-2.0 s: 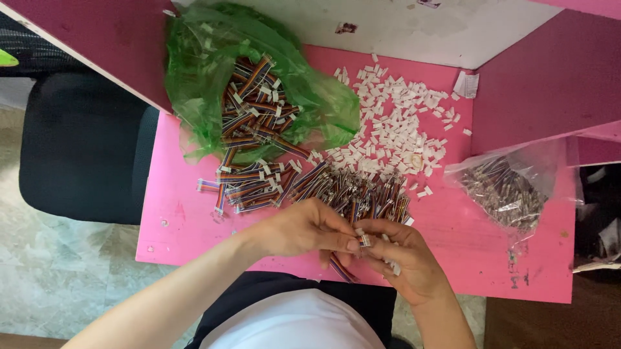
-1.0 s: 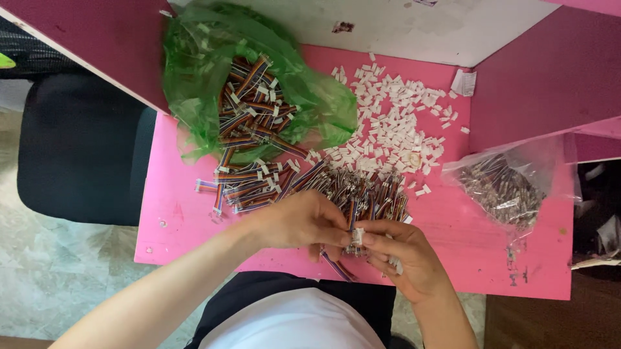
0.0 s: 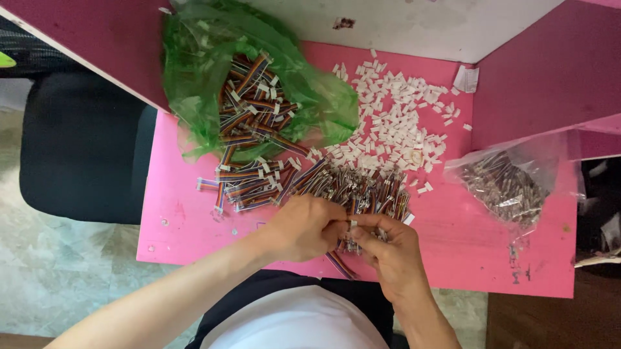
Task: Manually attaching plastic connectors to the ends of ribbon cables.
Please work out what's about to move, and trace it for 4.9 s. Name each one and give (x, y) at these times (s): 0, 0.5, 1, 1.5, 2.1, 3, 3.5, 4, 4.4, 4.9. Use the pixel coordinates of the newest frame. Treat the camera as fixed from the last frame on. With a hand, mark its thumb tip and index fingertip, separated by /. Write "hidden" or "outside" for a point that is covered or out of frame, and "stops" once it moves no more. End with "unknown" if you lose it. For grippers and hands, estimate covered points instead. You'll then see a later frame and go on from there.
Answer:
rainbow ribbon cable: (340, 223) (329, 223) (243, 186) stops
rainbow ribbon cable: hidden hidden hidden (347, 221) (361, 197) (332, 237) (335, 235) (336, 234) (338, 235) (317, 245)
handful of white plastic connectors: (381, 234) (373, 234) hidden hidden hidden (379, 240) (386, 257) (379, 256) (384, 265) (388, 260)
left hand: (337, 229)/(332, 230) (330, 226)/(326, 227) (269, 194)/(269, 185) (330, 234)/(329, 234) (352, 217)/(358, 220) (354, 214)/(363, 222) (346, 240)/(351, 248) (346, 243)/(351, 249) (348, 244)/(352, 251) (342, 244)/(344, 253)
right hand: (354, 233)/(353, 224) (346, 234)/(345, 225) (368, 226)/(372, 228) (352, 234)/(357, 233) (354, 232)/(351, 235) (383, 207)/(367, 192) (367, 230)/(355, 213) (365, 238)/(353, 221) (367, 243)/(353, 234) (372, 242)/(358, 230)

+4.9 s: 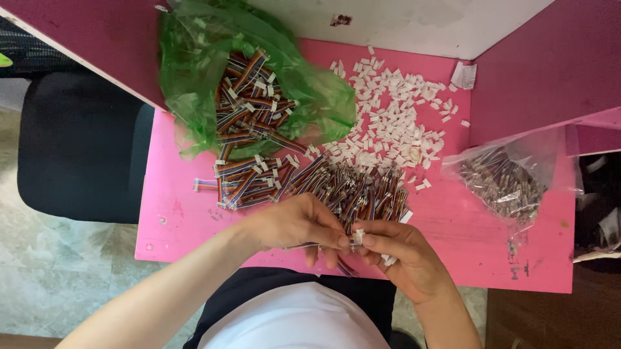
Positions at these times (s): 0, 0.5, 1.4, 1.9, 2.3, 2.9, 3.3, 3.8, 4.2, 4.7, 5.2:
rainbow ribbon cable: (316, 243) (316, 241) (334, 240) (338, 221) (335, 218) (335, 220) (335, 223) (334, 222) (314, 207) hidden hidden
white plastic connector: (358, 237) (359, 234) (356, 237) (353, 223) (350, 222) (351, 223) (348, 226) (347, 223) (339, 215) hidden hidden
rainbow ribbon cable: hidden hidden hidden hidden hidden hidden hidden hidden hidden (359, 227) (365, 215)
handful of white plastic connectors: (388, 258) (391, 259) (389, 241) (382, 234) (380, 233) (379, 232) (376, 234) (373, 235) hidden hidden hidden
left hand: (341, 242)/(344, 251) (343, 241)/(342, 251) (344, 241)/(342, 247) (336, 231)/(332, 241) (339, 228)/(335, 228) (340, 226)/(341, 231) (332, 234)/(332, 231) (335, 228)/(328, 229) (319, 215)/(313, 215) (310, 204)/(314, 192) (359, 223)/(371, 223)
right hand: (372, 240)/(358, 229) (371, 237)/(359, 227) (366, 243)/(358, 231) (354, 232)/(353, 221) (351, 231)/(350, 220) (354, 230)/(351, 220) (352, 232)/(348, 223) (345, 231)/(345, 221) (369, 224)/(363, 219) (355, 246)/(366, 250) (374, 239)/(362, 242)

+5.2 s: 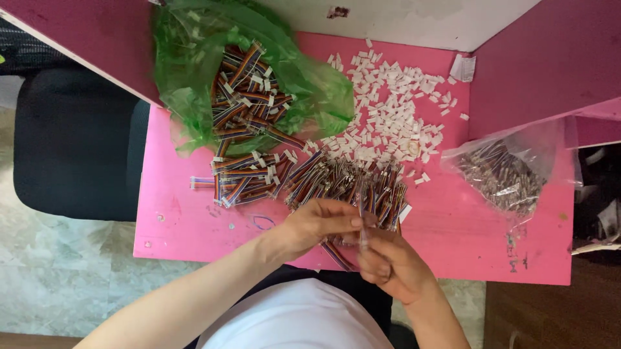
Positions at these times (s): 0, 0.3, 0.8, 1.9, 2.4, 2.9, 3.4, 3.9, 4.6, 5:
rainbow ribbon cable: (363, 213) (360, 201) (349, 237) (339, 233) (321, 240) (320, 240) (334, 239) (326, 240) (339, 225) (342, 229)
white plastic connector: hidden hidden hidden (363, 235) (360, 232) (359, 236) (359, 234) (357, 235) (354, 225) (358, 229)
handful of white plastic connectors: hidden hidden hidden (382, 253) (382, 255) (387, 258) (389, 257) (390, 259) (383, 231) (386, 243)
left hand: (357, 221)/(370, 221) (359, 232)/(371, 224) (365, 228)/(366, 239) (349, 238)/(356, 247) (345, 237)/(349, 244) (342, 239)/(343, 249) (347, 239)/(342, 248) (344, 237)/(343, 246) (341, 235)/(339, 243) (345, 225)/(341, 234)
right hand: (372, 237)/(360, 241) (359, 238)/(354, 246) (384, 216)/(368, 228) (372, 226)/(361, 221) (371, 233)/(356, 226) (372, 239)/(357, 229) (372, 238)/(360, 230) (370, 240)/(360, 228) (357, 231)/(354, 221) (364, 233)/(358, 223)

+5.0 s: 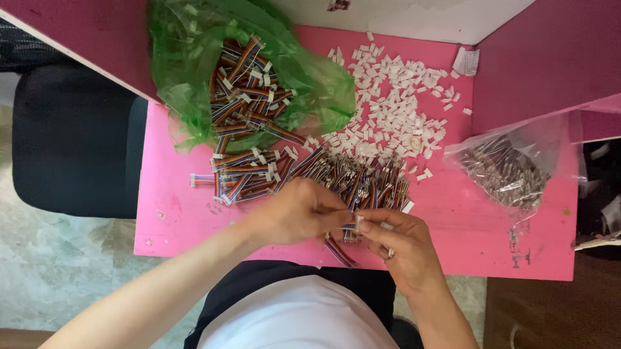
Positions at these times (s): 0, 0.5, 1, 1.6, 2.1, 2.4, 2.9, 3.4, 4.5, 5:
rainbow ribbon cable: (343, 223) (338, 214) (338, 211) hidden hidden hidden hidden hidden hidden hidden
rainbow ribbon cable: hidden hidden hidden (378, 202) (364, 190) (352, 227) (366, 213) (327, 233) (315, 233) (314, 232)
handful of white plastic connectors: (388, 238) (385, 226) (380, 221) hidden hidden hidden hidden (375, 238) (382, 243) (383, 243)
left hand: (347, 219)/(343, 228) (342, 220)/(342, 226) (339, 221)/(336, 221) (309, 192)/(312, 189) (366, 204)/(375, 205) (367, 211)/(375, 219) (361, 213)/(367, 217) (347, 225)/(353, 232) (341, 232)/(343, 241) (342, 234)/(340, 242)
right hand: (366, 227)/(360, 217) (359, 227)/(357, 215) (356, 220)/(351, 211) (386, 221)/(389, 221) (360, 228)/(355, 230) (394, 203)/(377, 202) (377, 201)/(373, 209) (373, 215)/(361, 203) (370, 229)/(358, 221) (371, 228)/(359, 219)

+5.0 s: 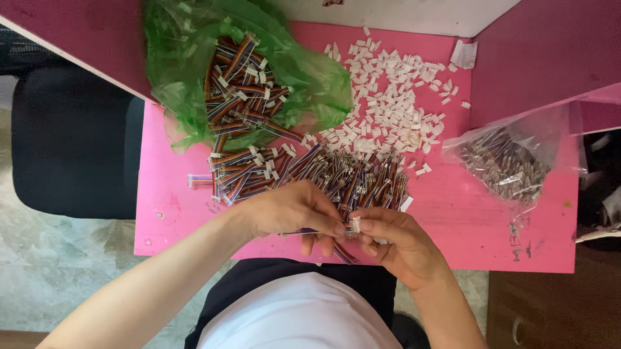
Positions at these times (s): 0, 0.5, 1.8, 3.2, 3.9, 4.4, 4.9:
rainbow ribbon cable: (310, 231) (317, 231) (332, 218) (341, 209) (343, 212) (266, 155) (260, 153)
white plastic connector: (355, 225) (351, 227) (347, 219) (348, 208) (349, 211) hidden hidden
rainbow ribbon cable: hidden hidden hidden hidden hidden (370, 191) (357, 197)
handful of white plastic connectors: (380, 240) (382, 246) (375, 227) hidden hidden hidden hidden
left hand: (339, 232)/(338, 241) (338, 231)/(337, 239) (334, 223)/(326, 225) (335, 218)/(337, 202) (336, 222)/(344, 207) (276, 164)/(273, 149) (350, 215)/(356, 219)
right hand: (369, 226)/(356, 217) (366, 229)/(356, 220) (353, 224)/(350, 217) (352, 214)/(350, 207) (355, 217)/(349, 210) (357, 207)/(362, 219) (354, 223)/(351, 229)

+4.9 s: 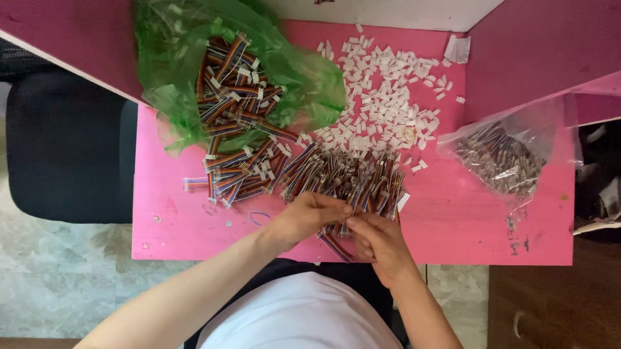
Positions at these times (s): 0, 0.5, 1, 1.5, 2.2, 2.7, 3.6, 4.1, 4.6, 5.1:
rainbow ribbon cable: (357, 197) (336, 206) (337, 229) (336, 230) (333, 229) (334, 233) (330, 234) (331, 233) (326, 229) (328, 216)
left hand: (350, 214)/(356, 218) (344, 191)/(354, 195) (354, 220)/(360, 224) (354, 219)/(360, 226) (351, 216)/(352, 227) (353, 223)/(358, 230) (349, 224)/(355, 232) (347, 223)/(354, 229) (349, 210)/(356, 219) (340, 211)/(348, 218)
right hand: (354, 223)/(351, 229) (361, 223)/(349, 218) (373, 201)/(377, 220) (372, 200)/(367, 218) (374, 195)/(377, 222) (365, 197)/(362, 210) (363, 194)/(349, 205) (366, 193)/(347, 207) (357, 193)/(345, 197) (372, 209)/(356, 190)

